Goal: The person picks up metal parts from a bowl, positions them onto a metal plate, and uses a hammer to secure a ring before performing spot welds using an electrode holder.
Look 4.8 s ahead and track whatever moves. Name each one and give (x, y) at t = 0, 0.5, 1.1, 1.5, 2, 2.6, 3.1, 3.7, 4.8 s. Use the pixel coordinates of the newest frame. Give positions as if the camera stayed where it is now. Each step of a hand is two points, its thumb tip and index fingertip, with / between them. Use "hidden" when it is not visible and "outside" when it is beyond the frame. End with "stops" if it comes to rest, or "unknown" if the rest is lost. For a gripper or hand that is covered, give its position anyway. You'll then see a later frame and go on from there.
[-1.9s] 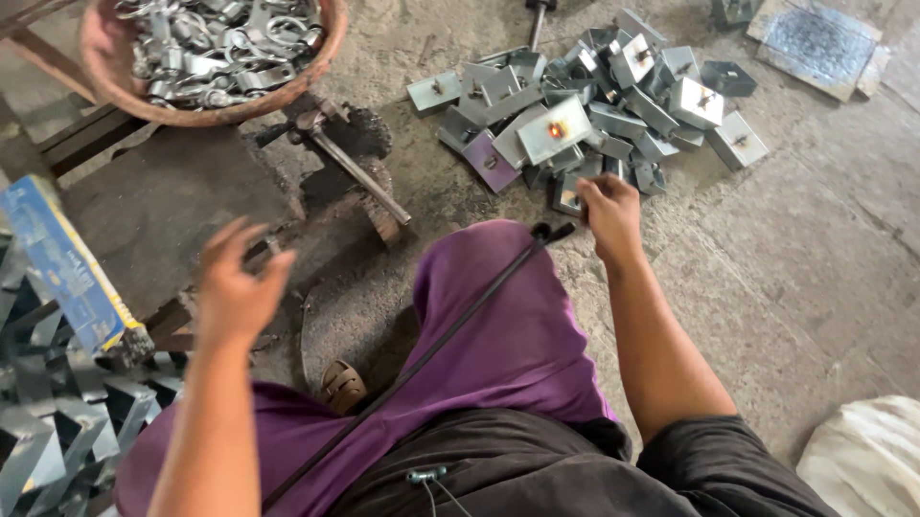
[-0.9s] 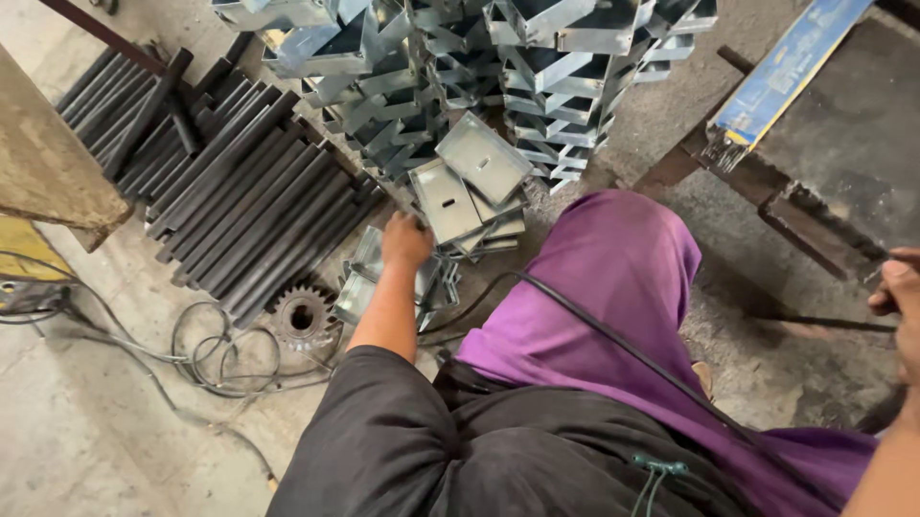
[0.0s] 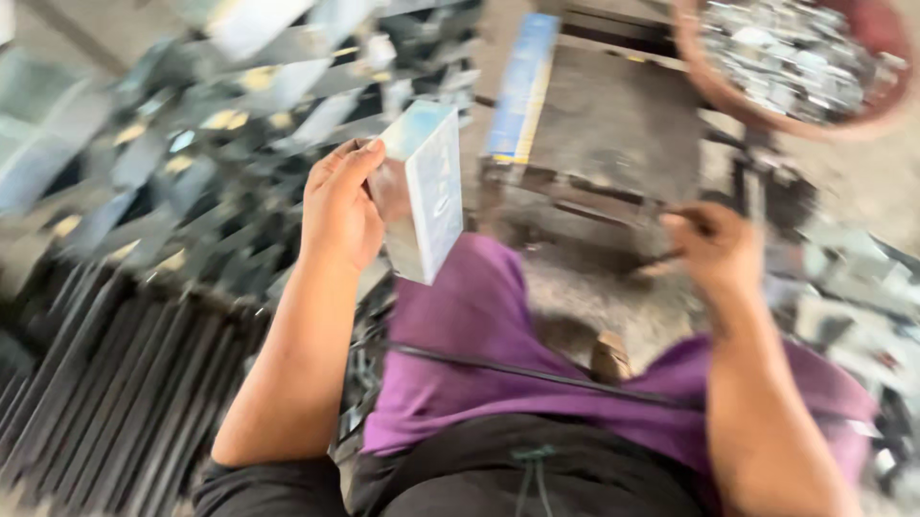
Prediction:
slotted rectangular metal tray: (421, 190) (621, 198) (618, 216) (603, 201) (603, 201) (603, 201) (603, 201) (603, 201) (604, 186)
metal ring with clip: hidden hidden hidden (723, 89) (616, 165) (608, 167) (611, 165) (602, 176) (587, 181)
steel hammer: (753, 184) (753, 184) (753, 184) (753, 184) (753, 184) (750, 193) (729, 201) (699, 212) (717, 229)
left hand: (371, 152)/(379, 148) (637, 185)/(652, 133) (742, 97)/(746, 79) (733, 109)/(719, 93) (632, 140)/(624, 144) (620, 145)/(612, 141) (623, 145)/(621, 139) (605, 140)/(597, 135) (604, 155)/(591, 143)
right hand: (671, 220)/(676, 213) (642, 236)/(688, 202) (639, 246)/(661, 211) (689, 222)/(721, 196) (681, 223)/(737, 196) (722, 243)/(736, 235) (894, 272)/(897, 262) (681, 284)/(672, 283) (690, 281)/(684, 280)

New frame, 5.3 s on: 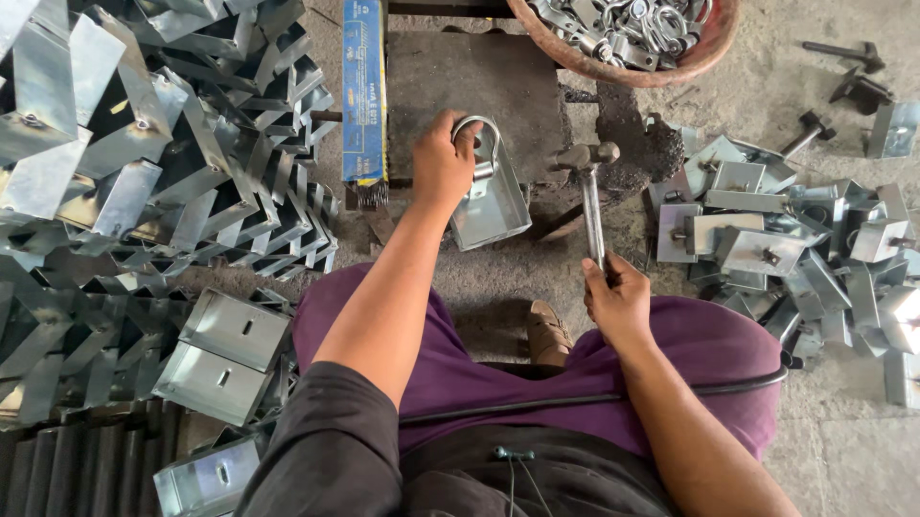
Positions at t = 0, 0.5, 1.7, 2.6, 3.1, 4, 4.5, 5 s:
slotted rectangular metal tray: (486, 194) (486, 194) (486, 195) (495, 212) (487, 156) (477, 145) stops
metal ring with clip: (477, 148) (472, 157) (477, 172) (488, 190) (485, 147) (475, 137) (478, 133) (478, 127)
steel hammer: (591, 208) (591, 206) (800, 206) (617, 190) (649, 185) stops
black electrode holder with cable: (793, 362) (793, 362) (793, 362) (793, 362) (793, 362) (747, 357) (815, 268) (632, 178)
left hand: (477, 122)/(469, 121) (469, 134)/(464, 117) (462, 148)/(456, 124) (480, 167)/(477, 150) (485, 217)/(473, 193) (473, 132)/(466, 119) (472, 126)/(468, 120) (469, 123)/(467, 114)
right hand: (585, 262)/(580, 261) (584, 263)/(582, 259) (718, 285)/(706, 247) (623, 236)/(640, 220) (639, 232)/(647, 206) (737, 342)/(714, 344) (814, 259)/(809, 245) (629, 176)/(612, 176)

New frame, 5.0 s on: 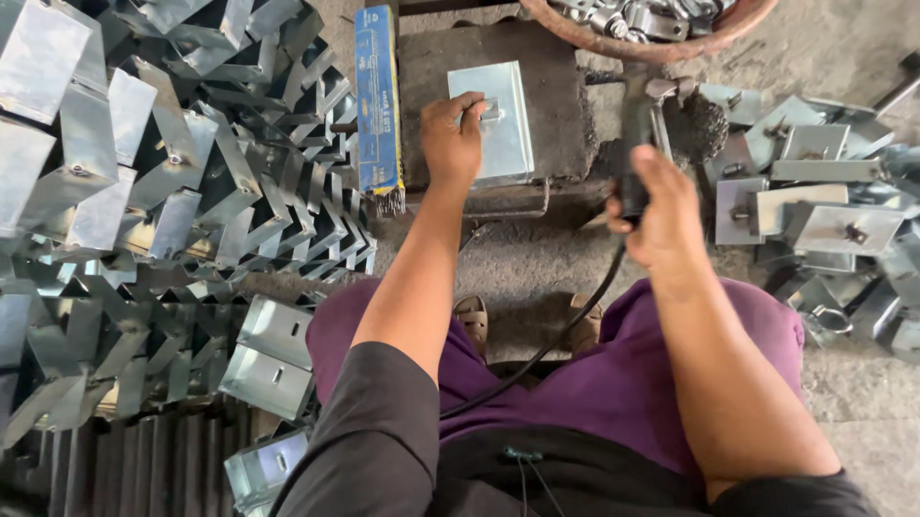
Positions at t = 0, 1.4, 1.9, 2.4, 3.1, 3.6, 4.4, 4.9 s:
black electrode holder with cable: (637, 151) (536, 155) (542, 167) (581, 158) (637, 144) (705, 140) (674, 165) (637, 184)
thin welding rod: hidden hidden hidden hidden hidden hidden (368, 240) (357, 338)
left hand: (481, 107)/(478, 98) (478, 107)/(476, 99) (477, 106)/(479, 96) (478, 106)/(479, 99) (359, 147)/(349, 140) (375, 194)/(364, 204) (379, 284)/(371, 260) (310, 262)/(332, 256)
right hand: (645, 147)/(632, 148) (509, 191)/(547, 157) (513, 191)/(546, 158) (518, 184)/(553, 145) (613, 188)/(664, 120) (707, 146)/(687, 137) (648, 198)/(655, 144) (601, 205)/(617, 156)

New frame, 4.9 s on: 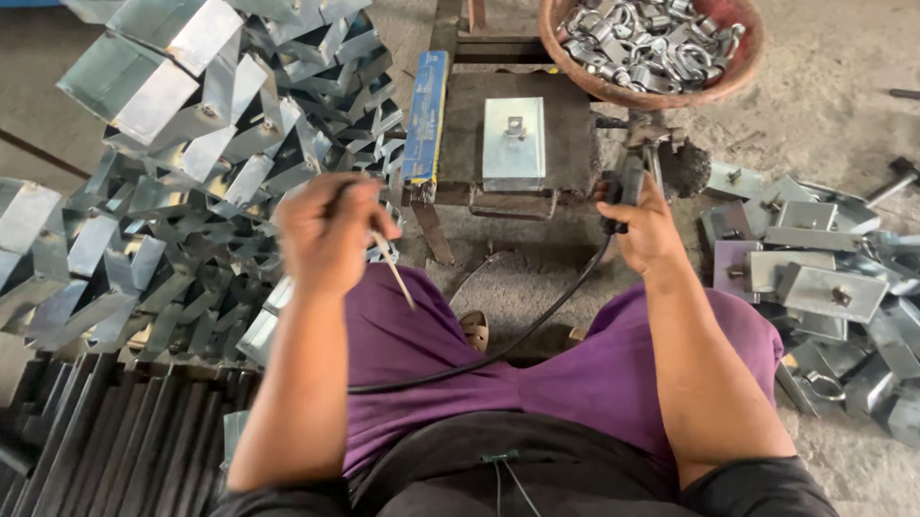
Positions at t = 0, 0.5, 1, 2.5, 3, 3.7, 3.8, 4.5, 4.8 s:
slotted rectangular metal tray: (513, 141) (513, 141) (513, 141) (488, 136) (490, 126) (496, 158) (498, 158) (499, 155) (504, 150)
metal ring with clip: (515, 128) (515, 128) (515, 128) (487, 125) (486, 109) (493, 153) stops
black electrode holder with cable: (630, 175) (602, 192) (593, 191) (727, 200) (742, 199) (699, 235) (696, 239) (685, 238) (685, 240)
thin welding rod: (388, 258) (491, 209) (472, 221) (696, 109) (684, 88) (624, 154) (621, 158) (613, 165) (621, 174)
left hand: (362, 185)/(378, 189) (498, 207)/(497, 201) (496, 216)/(495, 208) (516, 181)/(452, 150) (436, 176)/(506, 176) (450, 196)/(444, 128) stops
right hand: (604, 207)/(618, 167) (584, 209)/(603, 191) (577, 212)/(593, 194) (721, 192)/(721, 188) (742, 194)/(747, 179) (665, 237)/(693, 211) (661, 239)/(690, 210) (655, 243)/(678, 225) (654, 250)/(683, 220)

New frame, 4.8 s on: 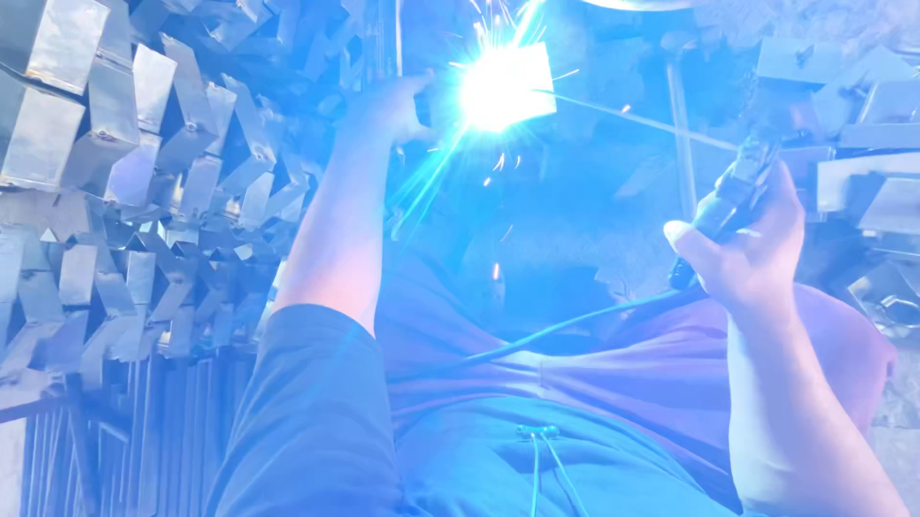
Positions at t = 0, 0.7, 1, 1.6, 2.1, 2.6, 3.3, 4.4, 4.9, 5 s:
black electrode holder with cable: (726, 204) (719, 195) (717, 200) (745, 184) (708, 200) (720, 190) (726, 180) (727, 181) (738, 181) (749, 176)
thin welding rod: (632, 118) (615, 100) (610, 106) (645, 91) (607, 101) (634, 102) (628, 95) (621, 92) (640, 94) (684, 79)
left hand: (437, 154)/(426, 71) (435, 152)/(422, 67) (435, 149)/(422, 66) (434, 149)/(422, 64) (431, 145)/(419, 60) (429, 136)/(421, 64) (429, 140)/(420, 60) (433, 144)/(423, 59) (438, 138)/(426, 55) (438, 139)/(421, 52)
right hand: (681, 222)/(725, 174) (677, 204)/(711, 169) (670, 214)/(714, 186) (713, 187)/(743, 163) (663, 210)/(706, 187) (674, 205)/(713, 178) (684, 192)/(715, 171) (689, 188)/(717, 163) (696, 193)/(727, 170) (710, 178)/(745, 154)

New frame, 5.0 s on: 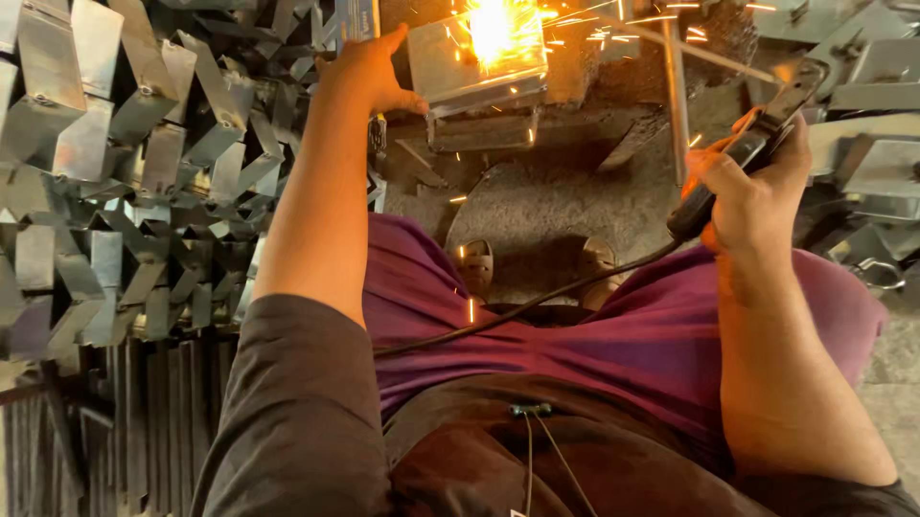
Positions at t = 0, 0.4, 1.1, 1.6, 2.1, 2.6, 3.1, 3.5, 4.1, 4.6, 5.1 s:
slotted rectangular metal tray: (477, 60) (447, 62) stops
black electrode holder with cable: (747, 151) (668, 202) (428, 290) (422, 269) (426, 268) (424, 272) (429, 269) (427, 275) (431, 267) (428, 265) (649, 174)
thin welding rod: (683, 49) (583, 39) (391, 171) (393, 169) (399, 169) (396, 172) (397, 166) (392, 167) (398, 165) (396, 165) (582, 11)
left hand: (420, 117)/(398, 21) (324, 81)/(315, 78) (318, 88)/(311, 84) (317, 81)/(312, 78) (318, 82)/(311, 78) (314, 83)/(310, 78) (318, 80)/(313, 77) (319, 82)/(315, 77) (316, 82)/(309, 77) (321, 81)/(315, 76) (332, 84)/(309, 78)
right hand: (708, 154)/(743, 128) (595, 249)/(672, 157) (408, 320)/(420, 251) (407, 300)/(420, 235) (414, 300)/(426, 234) (410, 304)/(427, 238) (412, 298)/(427, 232) (411, 305)/(424, 237) (414, 298)/(429, 232) (413, 298)/(424, 232) (675, 156)/(668, 135)

